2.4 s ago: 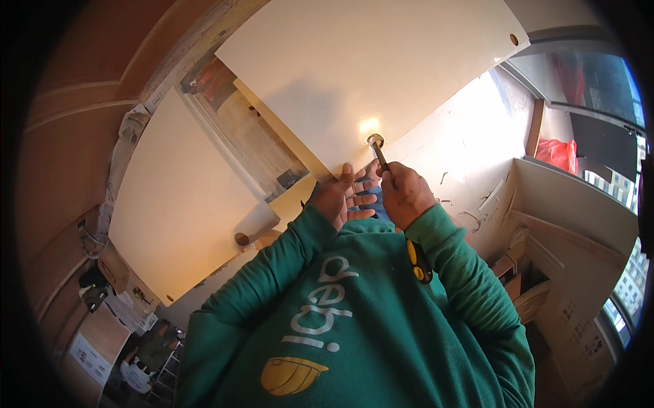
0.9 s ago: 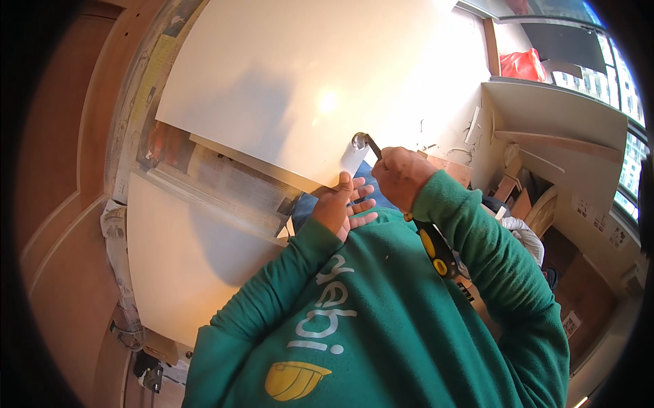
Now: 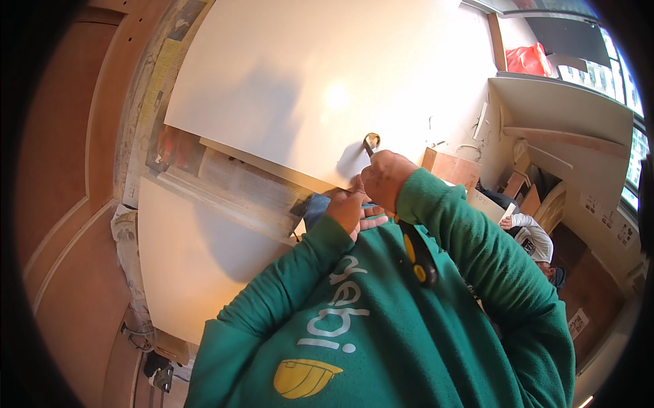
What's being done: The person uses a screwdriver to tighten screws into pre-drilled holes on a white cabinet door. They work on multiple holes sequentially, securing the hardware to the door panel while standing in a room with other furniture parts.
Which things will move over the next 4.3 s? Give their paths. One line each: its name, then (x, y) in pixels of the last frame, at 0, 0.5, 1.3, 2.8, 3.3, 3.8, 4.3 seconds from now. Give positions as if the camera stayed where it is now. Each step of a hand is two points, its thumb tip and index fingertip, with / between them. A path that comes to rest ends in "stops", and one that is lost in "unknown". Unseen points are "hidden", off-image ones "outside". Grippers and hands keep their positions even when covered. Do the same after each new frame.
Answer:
chisel-like tool with black and yellow handle: (370, 152) (375, 155) (373, 158) (383, 159) (396, 145) (380, 153) (383, 152)
right hand: (391, 202)/(387, 192) (387, 188)/(373, 178) (384, 192)/(392, 189) (405, 180)/(403, 172) (414, 160)/(403, 143) (417, 187)/(391, 149) (417, 186)/(398, 152)

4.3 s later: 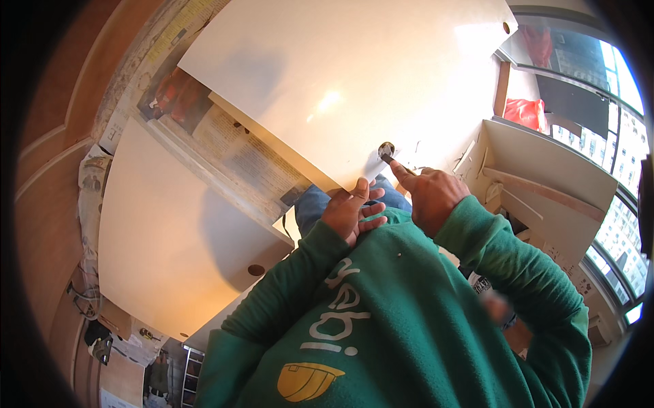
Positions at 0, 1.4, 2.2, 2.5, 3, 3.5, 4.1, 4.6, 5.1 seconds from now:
left hand: (364, 180)/(370, 184) (354, 174)/(366, 185) (357, 176)/(367, 185) (357, 173)/(368, 179) (356, 173)/(367, 172) (360, 171)/(371, 172) stops
right hand: (417, 202)/(403, 165) (402, 197)/(388, 181) (407, 194)/(394, 170) (396, 197)/(395, 190) (407, 195)/(402, 186) (415, 193)/(407, 182) (421, 192)/(411, 169) (422, 187)/(408, 166) (420, 186)/(403, 164)

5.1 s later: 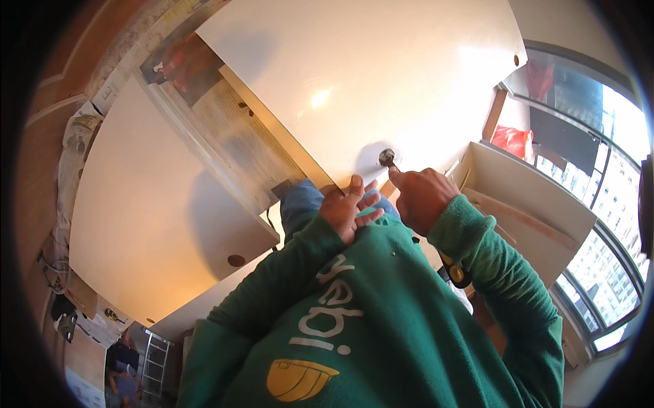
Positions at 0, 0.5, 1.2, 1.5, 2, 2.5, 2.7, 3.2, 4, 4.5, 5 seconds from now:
chisel-like tool with black and yellow handle: (391, 165) (391, 165) (395, 165) (395, 186) (388, 163) (393, 165) (388, 168) (393, 169) (387, 170) (398, 162) (454, 136)
right hand: (413, 194)/(398, 171) (407, 195)/(399, 184) (409, 186)/(397, 172) (397, 186)/(385, 173) (398, 200)/(390, 181) (414, 201)/(401, 179) (410, 201)/(395, 182) (406, 188)/(397, 175) (398, 203)/(389, 185) (428, 199)/(407, 166) (469, 156)/(447, 121)

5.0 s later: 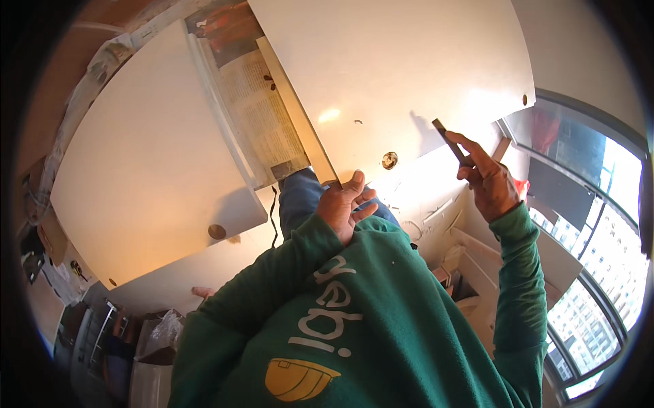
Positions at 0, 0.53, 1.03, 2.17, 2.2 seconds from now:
chisel-like tool with black and yellow handle: (457, 152) (411, 159) (397, 165) stops
left hand: (359, 174)/(362, 175) (365, 165)/(366, 160) (378, 164)/(380, 158) stops
right hand: (468, 174)/(452, 135) (444, 177)/(418, 155) (421, 184)/(408, 164) (424, 188)/(414, 166) (424, 189)/(414, 167)

